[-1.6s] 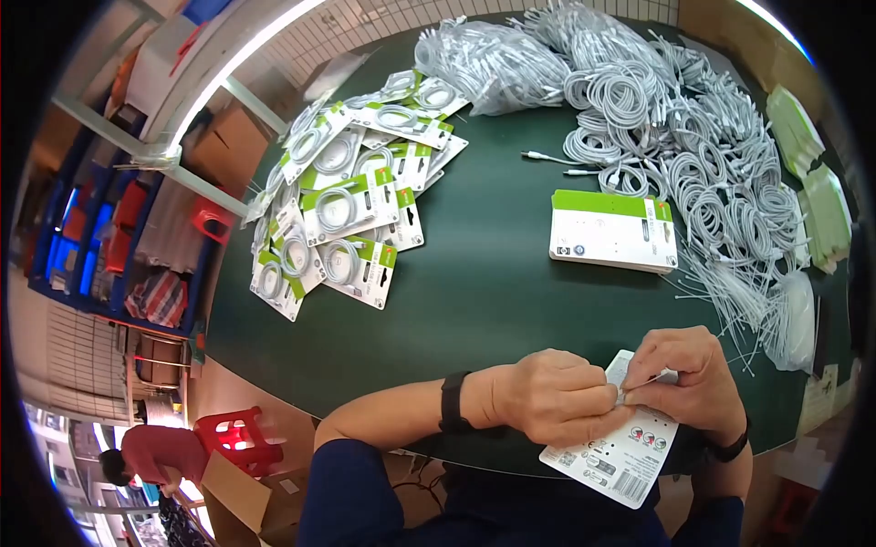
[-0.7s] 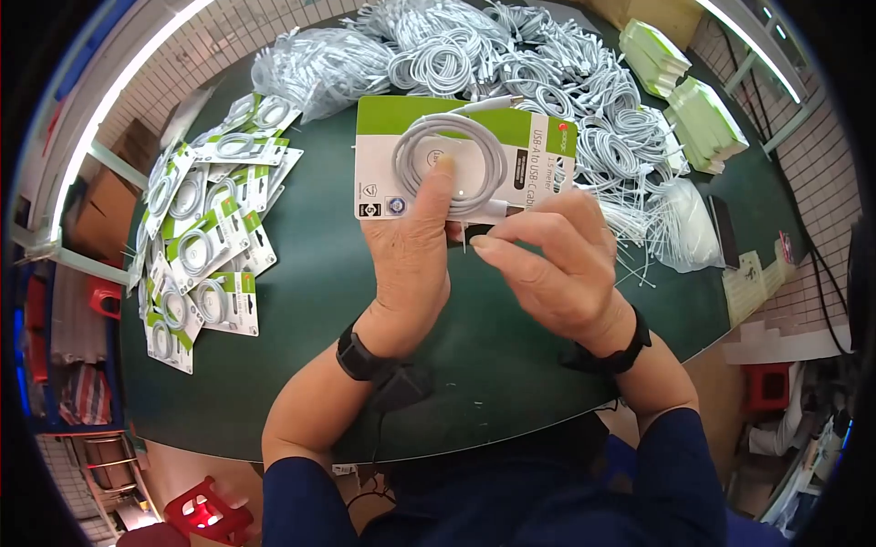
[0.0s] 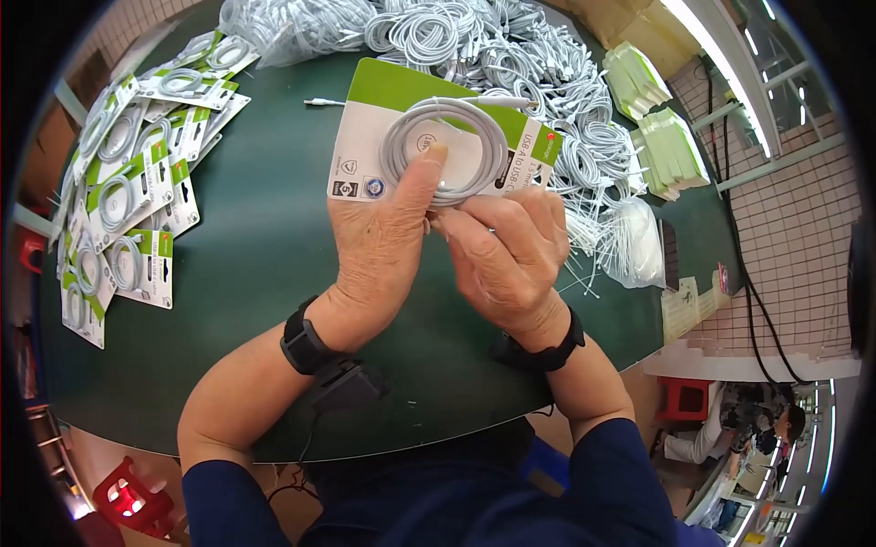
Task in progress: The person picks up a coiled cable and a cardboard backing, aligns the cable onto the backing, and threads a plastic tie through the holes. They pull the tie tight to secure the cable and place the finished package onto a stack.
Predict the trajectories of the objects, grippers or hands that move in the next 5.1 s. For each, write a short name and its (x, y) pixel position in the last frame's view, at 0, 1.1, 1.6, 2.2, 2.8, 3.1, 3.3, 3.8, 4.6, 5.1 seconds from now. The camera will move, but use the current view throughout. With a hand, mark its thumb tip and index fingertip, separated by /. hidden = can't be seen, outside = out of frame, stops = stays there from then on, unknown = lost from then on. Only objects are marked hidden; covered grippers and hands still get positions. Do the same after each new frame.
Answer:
green and white backing card: (441, 142) (453, 149) (452, 149) (452, 155) (453, 160) (461, 166) (464, 172) (455, 173) (451, 164) (455, 165)
coiled white USB cable: (443, 150) (444, 153) (443, 153) (444, 159) (445, 164) (454, 171) (459, 175) (456, 179) (456, 178) (462, 182)
white plastic zip tie: (441, 219) (430, 260) (437, 272) (421, 278) (427, 287) (444, 231) (499, 173) (473, 176) (454, 250) (454, 251)
left hand: (438, 148)/(419, 125) (443, 148)/(430, 127) (442, 150)/(427, 129) (440, 160)/(425, 132) (440, 165)/(426, 137) (449, 169)/(432, 144) (457, 177)/(437, 157) (450, 184)/(431, 167) (452, 179)/(431, 144) (458, 190)/(441, 157)
right hand: (448, 228)/(451, 217) (429, 305)/(439, 306) (428, 296)/(442, 302) (440, 264)/(439, 248) (440, 263)/(444, 250) (452, 235)/(480, 231) (477, 202)/(497, 191) (471, 216)/(469, 189) (470, 255)/(471, 239) (473, 242)/(472, 231)

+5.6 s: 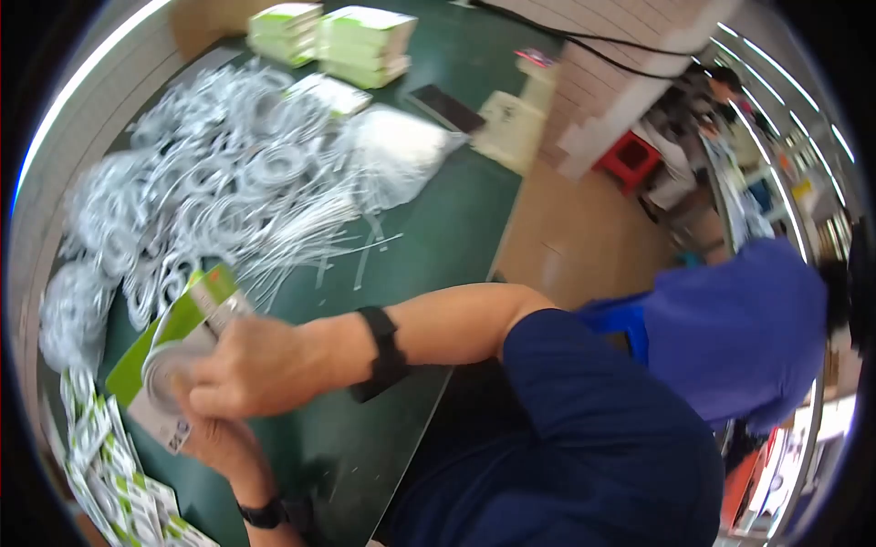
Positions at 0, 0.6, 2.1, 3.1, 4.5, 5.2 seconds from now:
green and white backing card: (175, 349) (160, 343) (223, 359) (225, 385) (231, 379) (191, 370)
coiled white USB cable: (168, 372) (150, 376) (213, 363) (246, 401) (249, 390) (185, 383)
white plastic zip tie: hidden hidden (259, 378) hidden hidden (205, 407)
left hand: (181, 382)/(163, 369) (154, 357)/(141, 353) (208, 370)/(196, 357) (243, 405)/(213, 379) (234, 405)/(233, 385) (190, 407)/(189, 389)
right hand: (219, 401)/(217, 392) (211, 394)/(212, 376) (271, 328)/(248, 331) (230, 403)/(213, 390) (223, 370)/(230, 368) (191, 284)/(198, 301)

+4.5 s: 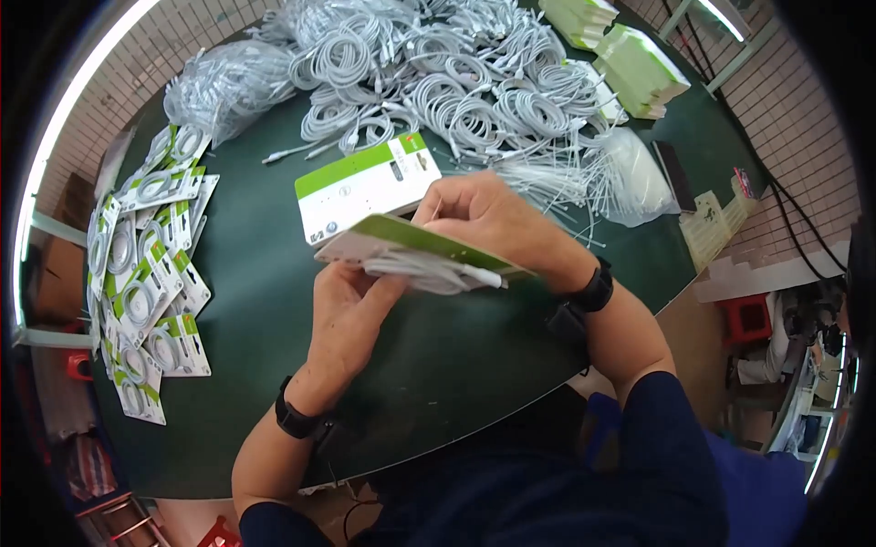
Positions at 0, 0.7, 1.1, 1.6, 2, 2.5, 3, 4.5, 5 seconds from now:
green and white backing card: (418, 249) (386, 209) (384, 204) (382, 262) (400, 269) (402, 263) (400, 254) (411, 245) (425, 250)
coiled white USB cable: (427, 271) (369, 216) (364, 207) (370, 275) (395, 274) (392, 269) (399, 258) (396, 258) (408, 262)
white plastic zip tie: hidden (370, 252) (369, 245) hidden hidden hidden hidden (392, 223) (405, 223)
left hand: (403, 272)/(409, 255) (356, 241)/(365, 223) (332, 233)/(319, 200) (360, 275)/(344, 236) (378, 271)/(370, 251) (368, 263)/(373, 250) (381, 251)/(373, 240) (375, 250)/(373, 244) (383, 255)/(382, 247)
right hand: (419, 235)/(422, 238) (465, 142)/(441, 161) (439, 197)/(439, 186) (433, 245)/(432, 224) (417, 257)/(413, 237) (416, 247)/(430, 234) (423, 246)/(428, 227) (510, 199)/(511, 190) (498, 195)/(505, 188)

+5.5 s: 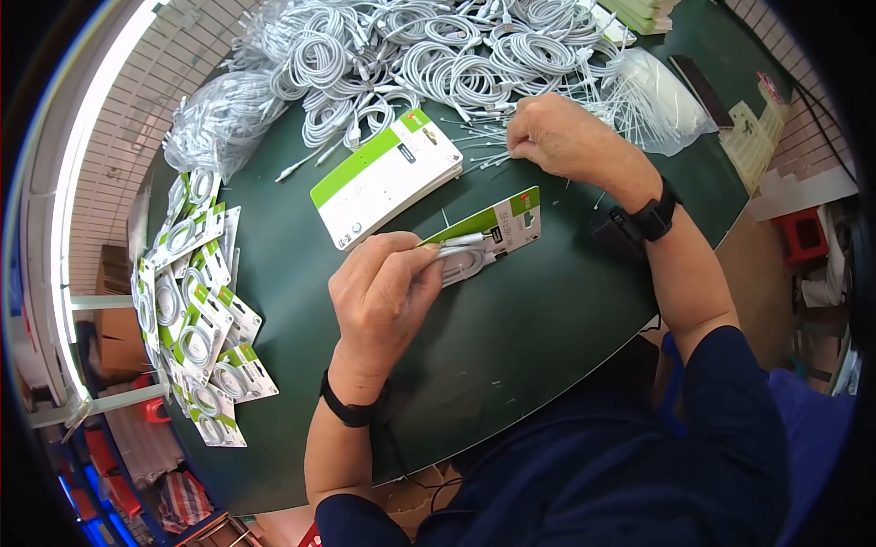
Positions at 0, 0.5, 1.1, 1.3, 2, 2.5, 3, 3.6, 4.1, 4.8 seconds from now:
green and white backing card: (468, 243) (482, 252) (493, 255) stops
coiled white USB cable: (456, 260) (470, 268) (479, 272) (478, 272) (478, 273) (477, 273) (478, 272) (479, 273) (482, 271) (481, 284)
white plastic zip tie: (495, 156) (481, 98) (457, 192) (457, 197) (453, 201) (456, 198) (454, 204) (455, 231) (482, 287) (462, 247)
left hand: (433, 256)/(426, 252) (438, 266)/(436, 266) (447, 270)/(443, 273) unknown
right hand: (523, 151)/(522, 147) (488, 112)/(485, 107) (449, 186)/(458, 191) (449, 191)/(458, 198) (447, 199)/(454, 205) (449, 192)/(456, 200) (449, 203)/(458, 207) (451, 234)/(458, 233) (448, 222)/(448, 239) (455, 234)/(442, 231)

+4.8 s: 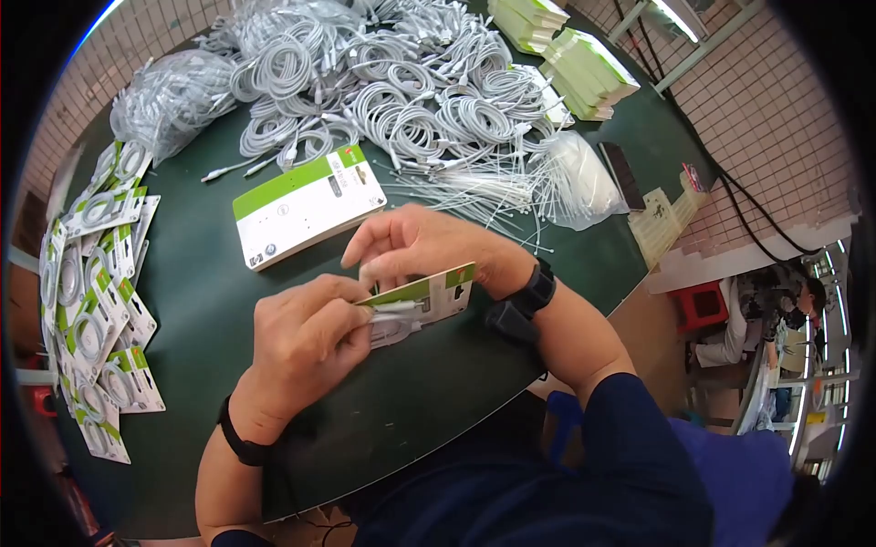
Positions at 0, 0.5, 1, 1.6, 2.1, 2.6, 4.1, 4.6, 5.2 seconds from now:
green and white backing card: (404, 304) (359, 320) (360, 321) (372, 330) (379, 334) (381, 336) (366, 331) (351, 323) (354, 325)
coiled white USB cable: (390, 324) (360, 318) (358, 317) (365, 320) (373, 326) (374, 329) (358, 323) (344, 319) (347, 322)
white plastic zip tie: (374, 287) (346, 244) (346, 252) (351, 255) (348, 256) (347, 254) (348, 284) stops
left hand: (358, 318)/(351, 321) (340, 309)/(336, 294) (339, 304)/(339, 287) (352, 302)/(351, 289) (357, 310)/(356, 300) (359, 313)/(356, 305) (346, 302)/(351, 285) (320, 302)/(335, 278) (325, 306)/(339, 284)
right hand: (370, 274)/(356, 269) (371, 296)/(352, 258) (367, 288)/(352, 266) (347, 272)/(362, 263) (343, 269)/(356, 257) (341, 267)/(350, 256) (375, 303)/(352, 298) (364, 304)/(355, 312) (367, 311)/(354, 309)

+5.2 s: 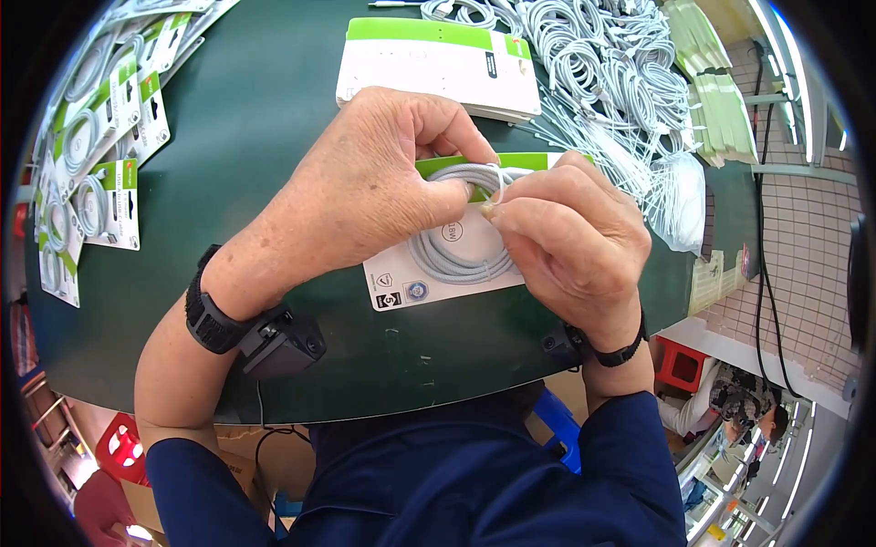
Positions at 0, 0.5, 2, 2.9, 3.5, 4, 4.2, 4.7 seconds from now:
green and white backing card: (472, 230) (475, 227) (499, 239) (536, 270) (489, 107) (488, 117) (479, 125) (532, 98)
coiled white USB cable: (465, 223) (464, 221) (481, 231) (516, 273) (465, 145) (468, 159) (462, 162) (520, 113)
white plastic zip tie: (487, 271) (487, 269) (501, 287) (508, 221) (512, 176) hidden hidden hidden
white plastic zip tie: (498, 182) (493, 185) (495, 187) (504, 184) (422, 96) (448, 87) (457, 83) (480, 76)
left hand: (447, 190)/(476, 172) (445, 188)/(475, 168) (463, 195)/(490, 177) (482, 276)/(524, 248) (458, 111)/(457, 30) (467, 119)/(504, 71) (475, 120)/(496, 90) (503, 193)/(551, 135)
right hand: (503, 222)/(510, 215) (503, 215)/(528, 206) (510, 243)/(504, 192) (529, 180)/(534, 180) (624, 99)/(591, 90) (511, 157)/(488, 118) (500, 160)/(476, 126) (566, 118)/(536, 92)

